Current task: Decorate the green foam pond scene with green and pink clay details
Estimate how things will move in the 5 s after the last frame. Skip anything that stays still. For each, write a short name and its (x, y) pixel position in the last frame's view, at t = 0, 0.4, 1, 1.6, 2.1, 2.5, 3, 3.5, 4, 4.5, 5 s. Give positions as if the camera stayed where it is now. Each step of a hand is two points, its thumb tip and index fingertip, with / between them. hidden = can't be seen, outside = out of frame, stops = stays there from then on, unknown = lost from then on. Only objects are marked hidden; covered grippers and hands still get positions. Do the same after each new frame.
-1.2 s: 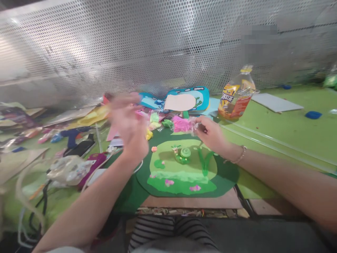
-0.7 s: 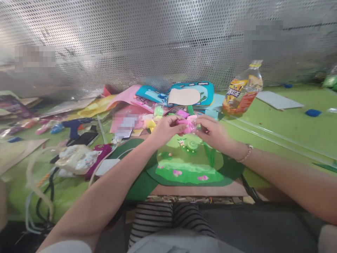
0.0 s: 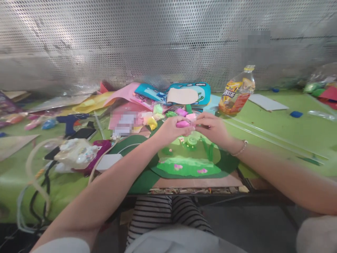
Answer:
clear packet of bright pink clay: (184, 124) (185, 122) (181, 123) (174, 120) (180, 122) (181, 124) (182, 125) (184, 128) (175, 116) (167, 107) (167, 107)
small piece of pink clay: hidden hidden hidden (212, 109) (200, 120) hidden hidden hidden (205, 115) (202, 118) (203, 117)
left hand: (195, 129)/(191, 126) (195, 127)/(191, 125) (191, 128)/(188, 127) (181, 126)/(179, 120) (190, 126)/(185, 124) (193, 128)/(189, 127) (194, 128)/(191, 128) (196, 129)/(194, 132) (167, 102)/(167, 99) (183, 124)/(184, 120) (248, 212)/(245, 180)
right hand: (193, 127)/(191, 127) (195, 126)/(194, 126) (197, 122)/(194, 125) (209, 109)/(203, 110) (198, 121)/(188, 117) (197, 127)/(185, 123) (200, 127)/(188, 125) (195, 134)/(191, 138) (203, 117)/(199, 113) (200, 119)/(196, 119) (202, 119)/(199, 120)

